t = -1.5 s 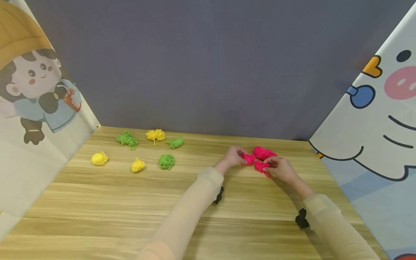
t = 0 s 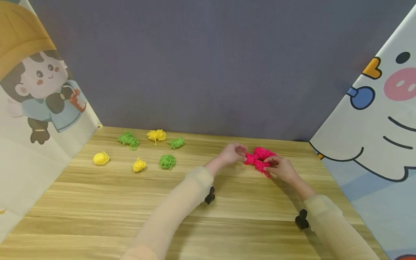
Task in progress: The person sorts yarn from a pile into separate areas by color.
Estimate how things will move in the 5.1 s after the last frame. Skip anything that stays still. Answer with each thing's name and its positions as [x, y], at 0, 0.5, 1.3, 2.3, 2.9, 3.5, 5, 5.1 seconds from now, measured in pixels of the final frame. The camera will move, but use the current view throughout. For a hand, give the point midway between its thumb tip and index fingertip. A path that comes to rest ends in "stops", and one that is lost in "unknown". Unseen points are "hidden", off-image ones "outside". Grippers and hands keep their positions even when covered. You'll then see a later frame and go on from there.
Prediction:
left hand: [249, 154] [247, 151] [234, 150] [189, 151] [157, 154] [143, 157] [141, 166] [141, 166]
right hand: [267, 166] [267, 160] [259, 153] [255, 154] [253, 156] stops

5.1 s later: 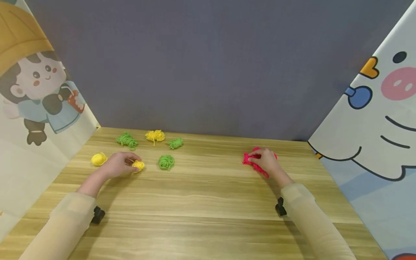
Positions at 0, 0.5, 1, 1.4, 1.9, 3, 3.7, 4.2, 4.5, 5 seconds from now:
small yellow yarn ball: [138, 166] [142, 163] [150, 161] [157, 160] [170, 160] [207, 161] [226, 168] [235, 174] [237, 175] [242, 178]
left hand: [140, 166] [143, 164] [150, 161] [157, 160] [171, 161] [209, 163] [229, 169] [238, 175] [241, 177] [246, 180]

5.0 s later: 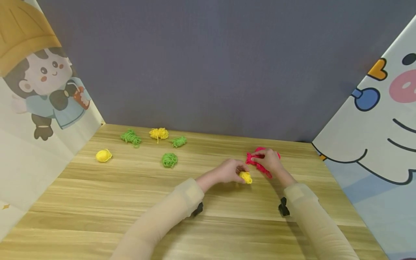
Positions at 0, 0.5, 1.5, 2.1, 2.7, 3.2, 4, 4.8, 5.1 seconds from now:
left hand: [250, 179] [251, 182] [249, 177] [242, 170] [223, 158] [206, 150] [176, 135] [161, 127] [160, 130]
right hand: [254, 158] [255, 158] [255, 157] [257, 154] [256, 163] [253, 170] [249, 176] [248, 180] [248, 181]

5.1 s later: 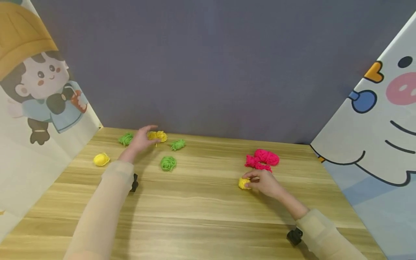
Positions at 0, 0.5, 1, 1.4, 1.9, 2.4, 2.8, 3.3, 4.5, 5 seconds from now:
loose yellow yarn bundle: [158, 136] [158, 136] [159, 137] [159, 139] [159, 141] [159, 139] [158, 138] [159, 135] [166, 130] [173, 133]
left hand: [158, 133] [160, 134] [159, 135] [159, 138] [159, 140] [157, 139] [156, 137] [156, 133] [164, 129] [172, 133]

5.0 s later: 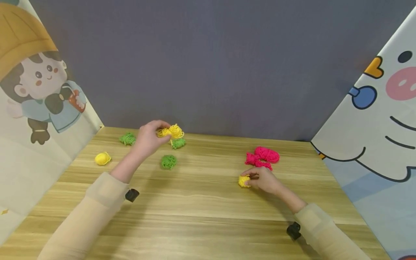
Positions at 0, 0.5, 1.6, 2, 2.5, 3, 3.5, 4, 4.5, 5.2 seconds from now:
loose yellow yarn bundle: [172, 132] [179, 138] [209, 167] [221, 182] [229, 192] [233, 197] [235, 199] [237, 200] [240, 197] [241, 196]
left hand: [171, 131] [179, 138] [209, 168] [220, 183] [229, 193] [233, 198] [234, 198] [233, 199] [236, 198] [237, 197]

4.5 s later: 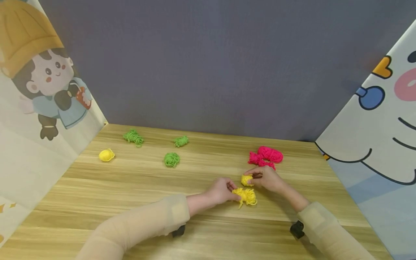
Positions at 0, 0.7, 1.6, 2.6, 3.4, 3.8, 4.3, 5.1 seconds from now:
left hand: [241, 197] [241, 196] [235, 192] [206, 180] [168, 159] [150, 150] [129, 146] [112, 149]
right hand: [248, 180] [249, 179] [254, 176] [255, 185] [251, 193] [249, 195] [249, 197] [251, 197]

